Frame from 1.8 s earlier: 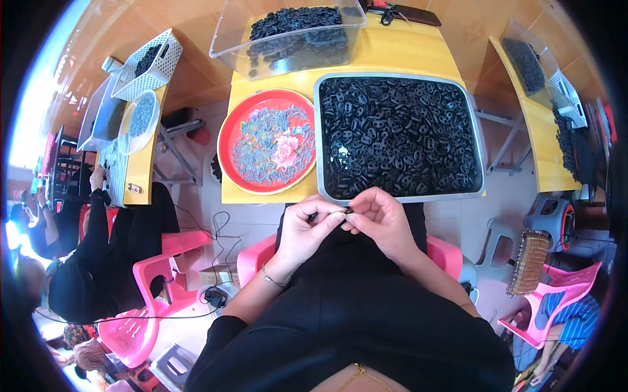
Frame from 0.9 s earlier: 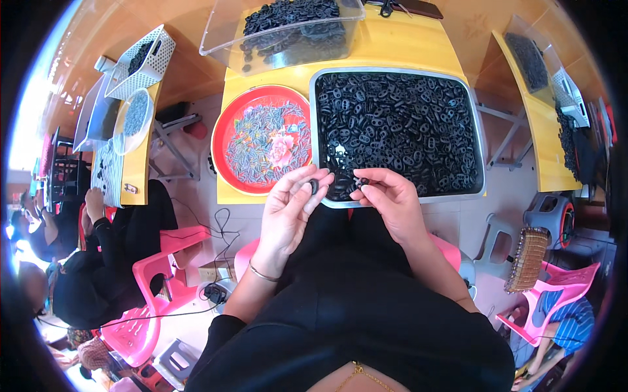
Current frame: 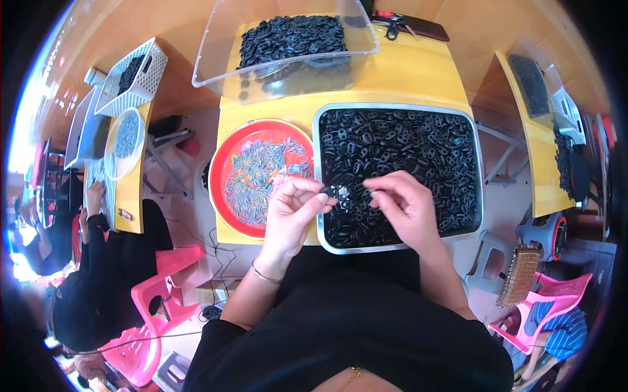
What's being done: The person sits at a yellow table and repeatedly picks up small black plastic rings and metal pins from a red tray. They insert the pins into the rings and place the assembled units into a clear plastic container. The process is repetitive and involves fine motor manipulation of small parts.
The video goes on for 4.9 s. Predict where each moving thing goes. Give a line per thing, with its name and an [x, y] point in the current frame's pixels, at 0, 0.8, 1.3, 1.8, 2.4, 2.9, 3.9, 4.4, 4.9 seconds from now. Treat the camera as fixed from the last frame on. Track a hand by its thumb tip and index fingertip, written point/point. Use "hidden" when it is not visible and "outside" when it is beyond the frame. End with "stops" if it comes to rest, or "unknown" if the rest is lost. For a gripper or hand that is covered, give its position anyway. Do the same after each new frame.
black plastic ring housing: [328, 191] [339, 199] [342, 206] [338, 203] [338, 203] [338, 201] [340, 207] [344, 221] [345, 222]
black plastic insert with metal pin: [368, 194] [355, 202] [352, 209] [348, 209] [349, 206] [347, 206] [343, 210] [345, 223] [346, 223]
left hand: [321, 197]/[319, 188] [331, 206]/[329, 193] [336, 213]/[338, 193] [334, 211]/[328, 191] [331, 213]/[332, 193] [330, 210]/[329, 193] [331, 217]/[333, 202] [332, 220]/[326, 201] [333, 222]/[327, 198]
right hand: [380, 196]/[371, 182] [362, 207]/[358, 193] [359, 212]/[355, 202] [354, 215]/[351, 203] [353, 210]/[352, 198] [352, 210]/[352, 197] [347, 214]/[350, 205] [346, 234]/[336, 212] [344, 233]/[340, 216]

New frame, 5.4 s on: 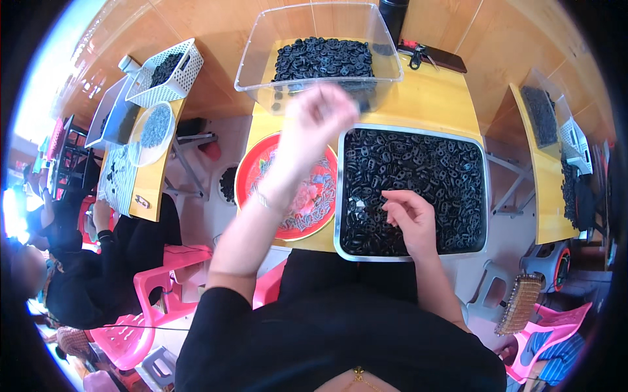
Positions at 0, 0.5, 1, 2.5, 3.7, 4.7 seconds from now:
small metal pin: hidden hidden hidden [330, 201] [359, 214] [361, 213]
left hand: [354, 109]/[348, 105] [299, 183]/[302, 176] [302, 200]/[299, 197] [326, 207]/[324, 198] [353, 220]/[350, 204] [358, 222]/[353, 202]
right hand: [389, 207]/[385, 194] [397, 215]/[393, 209] [389, 213]/[385, 207] [364, 212]/[361, 207] [370, 218]/[366, 213] [369, 217]/[370, 213]

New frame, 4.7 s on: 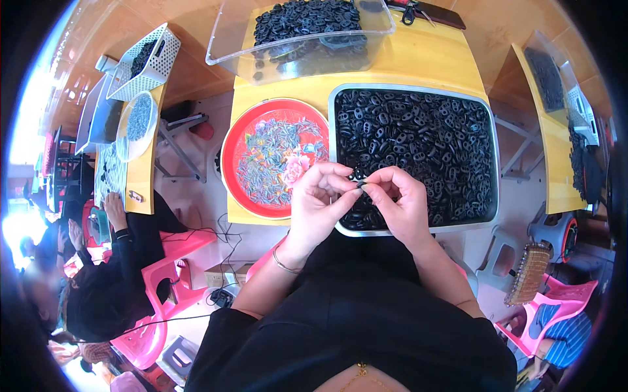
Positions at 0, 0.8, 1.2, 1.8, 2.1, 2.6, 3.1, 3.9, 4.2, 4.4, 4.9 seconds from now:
small metal pin: [359, 184] [373, 178] [392, 175] hidden hidden hidden hidden hidden hidden hidden hidden
black plastic insert: [363, 183] [378, 177] [396, 171] [376, 184] [375, 185] [375, 187] [373, 185] [371, 186] [368, 186] [367, 188] [365, 191]
left hand: [356, 195]/[349, 172] [364, 183]/[364, 178] [354, 185]/[354, 183] [359, 188]/[365, 170] [356, 194]/[359, 175] [354, 195]/[356, 178] [358, 195]/[358, 180] [349, 192]/[348, 175] [351, 194]/[351, 177] [354, 195]/[354, 179] [352, 198]/[355, 183]
right hand: [368, 187]/[369, 183] [383, 179]/[384, 175] [402, 174]/[398, 162] [384, 189]/[380, 175] [380, 193]/[376, 179] [380, 194]/[379, 180] [378, 193]/[381, 183] [373, 195]/[377, 182] [371, 195]/[375, 183] [370, 195]/[375, 183] [368, 198]/[374, 188]

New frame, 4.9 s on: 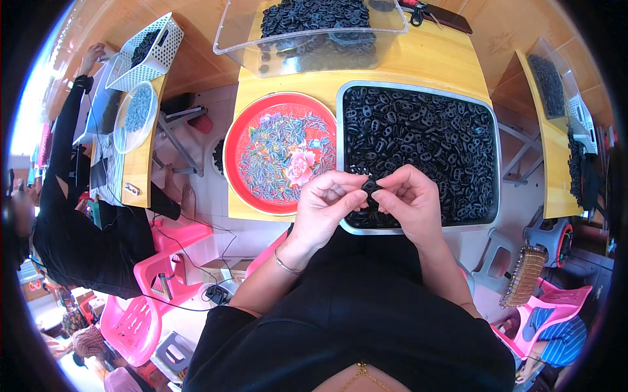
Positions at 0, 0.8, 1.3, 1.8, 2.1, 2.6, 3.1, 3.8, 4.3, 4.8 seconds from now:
black plastic insert: [373, 188] [370, 192] [368, 200] [363, 204] [364, 202] [368, 200] [378, 189] hidden hidden hidden
black plastic ring housing: [370, 186] [367, 189] [367, 197] [363, 202] [364, 200] [368, 198] [378, 188] hidden hidden hidden
left hand: [360, 195]/[364, 180] [355, 194]/[359, 180] [357, 196]/[354, 171] [352, 202]/[351, 176] [354, 201]/[354, 173] [357, 196]/[355, 172] [370, 188]/[367, 165] [268, 97]/[269, 95] [226, 36]/[205, 32] [223, 37]/[215, 29]
right hand: [376, 196]/[383, 185] [373, 196]/[377, 187] [365, 213]/[360, 186] [359, 214]/[360, 195] [361, 217]/[357, 190] [362, 212]/[361, 189] [370, 199]/[371, 182] [404, 183]/[401, 177] [391, 175]/[388, 170] [382, 174]/[380, 168]

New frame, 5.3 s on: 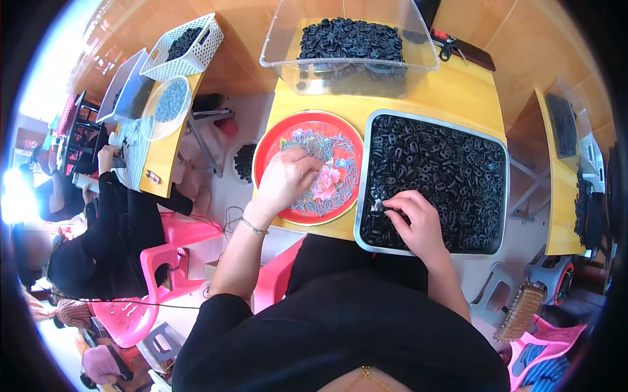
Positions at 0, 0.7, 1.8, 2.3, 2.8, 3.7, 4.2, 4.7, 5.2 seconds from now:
small metal pin: hidden hidden [348, 195] [358, 202] [370, 203] [376, 203] [384, 205] [415, 200] [400, 203]
black plastic insert: hidden hidden hidden hidden [377, 204] [382, 204] [389, 206] [418, 199] [407, 201]
left hand: [315, 174]/[315, 169] [314, 191]/[316, 186] [344, 198]/[344, 193] [355, 206]/[353, 191] [365, 209]/[361, 187] [371, 205]/[374, 205] [376, 213]/[375, 209] [374, 207]/[373, 207] [387, 204]/[392, 193]
right hand: [391, 213]/[391, 206] [393, 212]/[391, 201] [380, 206]/[378, 199] [378, 200]/[380, 198] [381, 209]/[382, 200] [389, 207]/[386, 198] [394, 209]/[391, 199] [425, 201]/[422, 192] [418, 204]/[416, 193]

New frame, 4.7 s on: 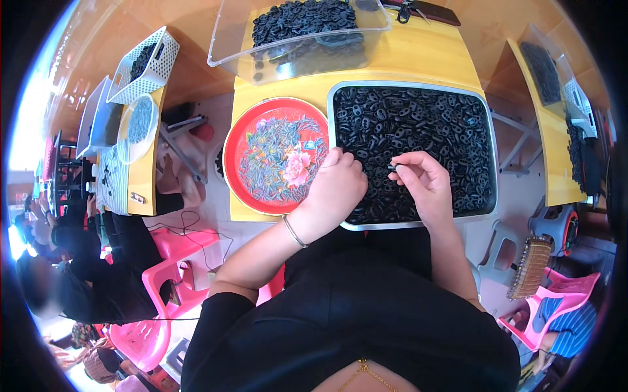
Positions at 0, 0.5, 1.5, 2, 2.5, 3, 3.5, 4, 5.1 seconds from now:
small metal pin: [390, 169] [373, 175] hidden hidden hidden hidden hidden hidden hidden
black plastic insert: [394, 168] [381, 172] [363, 179] [362, 171] [365, 174] [365, 175] [361, 177] [360, 179] [351, 203]
black plastic ring housing: hidden [358, 174] [355, 177] [344, 168] [354, 173] [356, 172] [356, 175] [357, 176] [350, 200]
left hand: [351, 183]/[350, 184] [358, 178]/[361, 165] [347, 180]/[349, 166] [341, 174]/[341, 155] [347, 182]/[349, 164] [347, 181]/[350, 163] [348, 183]/[351, 167] [349, 183]/[351, 169] [343, 200]/[327, 184]
right hand: [401, 168]/[396, 160] [393, 173]/[389, 161] [369, 184]/[366, 174] [372, 179]/[370, 169] [371, 181]/[370, 170] [370, 181]/[369, 170] [367, 182]/[369, 170] [365, 183]/[368, 171] [350, 214]/[345, 194]

